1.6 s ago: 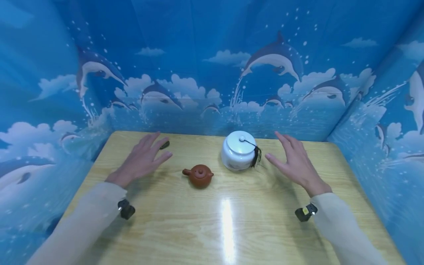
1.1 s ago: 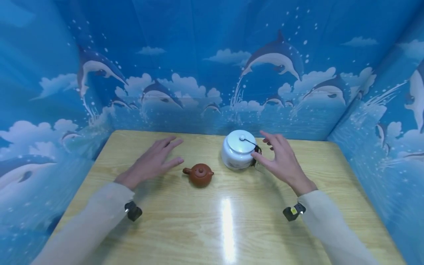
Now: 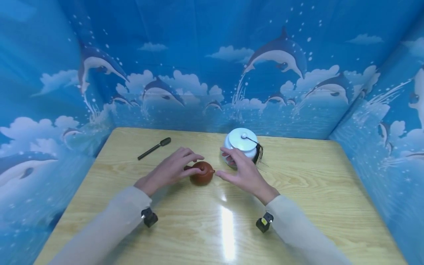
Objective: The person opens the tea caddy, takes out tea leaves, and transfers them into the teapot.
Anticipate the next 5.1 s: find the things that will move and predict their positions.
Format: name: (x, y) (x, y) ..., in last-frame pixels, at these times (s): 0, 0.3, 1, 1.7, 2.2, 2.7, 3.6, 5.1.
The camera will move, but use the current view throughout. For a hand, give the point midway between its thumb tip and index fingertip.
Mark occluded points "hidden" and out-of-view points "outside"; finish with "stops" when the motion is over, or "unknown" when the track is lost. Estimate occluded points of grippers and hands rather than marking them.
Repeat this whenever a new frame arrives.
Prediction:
small brown clay teapot lid: (201, 168) (201, 168) (202, 168) (200, 168) (196, 174) (196, 188) (194, 195) (194, 195)
left hand: (201, 166) (203, 168) (202, 169) (201, 168) (197, 174) (196, 188) (195, 195) (213, 160)
right hand: (218, 161) (210, 167) (205, 170) (205, 171) (205, 171) (205, 171) (205, 171) (244, 138)

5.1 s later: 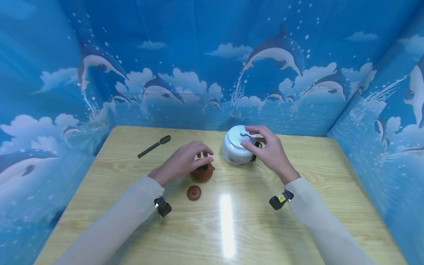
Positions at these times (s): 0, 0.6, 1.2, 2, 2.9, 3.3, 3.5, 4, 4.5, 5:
white tea caddy lid with tassel: (241, 136) (241, 136) (241, 136) (241, 136) (244, 137) (243, 137) (243, 137) (243, 136) (244, 135) (251, 136)
left hand: (212, 158) (223, 146) (235, 137) (248, 132) (247, 134) (246, 134) (246, 133) (245, 134) (246, 133) (252, 134)
right hand: (243, 135) (253, 131) (251, 135) (248, 138) stops

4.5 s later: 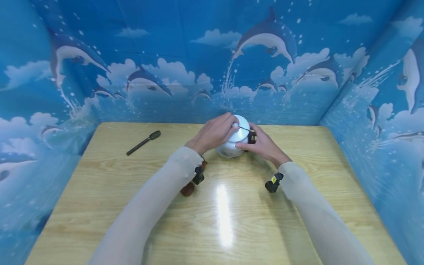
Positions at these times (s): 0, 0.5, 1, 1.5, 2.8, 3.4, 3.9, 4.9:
white tea caddy lid with tassel: (236, 128) (242, 130) (243, 143) (236, 168) (228, 182) stops
left hand: (237, 126) (243, 127) (245, 142) (239, 167) (231, 179) (216, 163) (186, 148) (140, 144)

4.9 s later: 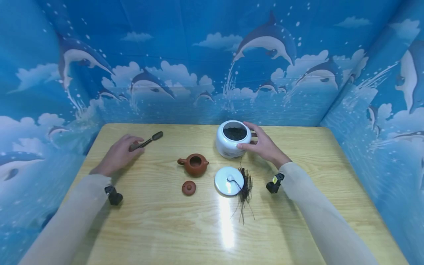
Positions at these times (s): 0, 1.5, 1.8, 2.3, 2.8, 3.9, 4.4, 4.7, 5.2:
dark long-handled tea scoop: (146, 143) (149, 139) (156, 135) (169, 129) (186, 123) (218, 122) (224, 124) (226, 127) (229, 130)
left hand: (144, 145) (137, 135) (144, 132) (156, 125) (172, 118) (208, 117) (219, 122) (223, 126) (226, 130)

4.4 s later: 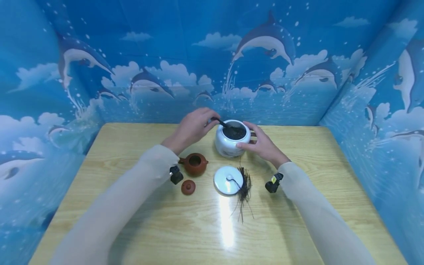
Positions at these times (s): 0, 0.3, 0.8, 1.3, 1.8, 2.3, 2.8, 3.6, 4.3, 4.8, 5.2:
dark long-handled tea scoop: (223, 124) (226, 127) (229, 130) (223, 128) (219, 127) (213, 124) (200, 126) (181, 142) (178, 154) (179, 153) (181, 151)
left hand: (219, 121) (222, 125) (226, 130) (216, 123) (207, 121) (198, 119) (182, 120) (165, 135) (162, 146) (167, 145) (174, 146)

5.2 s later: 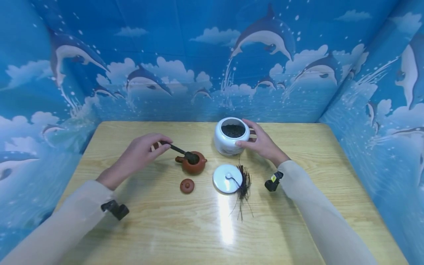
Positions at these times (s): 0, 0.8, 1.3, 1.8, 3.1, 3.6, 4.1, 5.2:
dark long-handled tea scoop: (179, 150) (179, 150) (194, 135) (214, 127) (226, 129) (222, 130) (219, 126) (209, 123)
left hand: (171, 145) (169, 142) (179, 128) (201, 119) (225, 129) (219, 126) (208, 119) (194, 117)

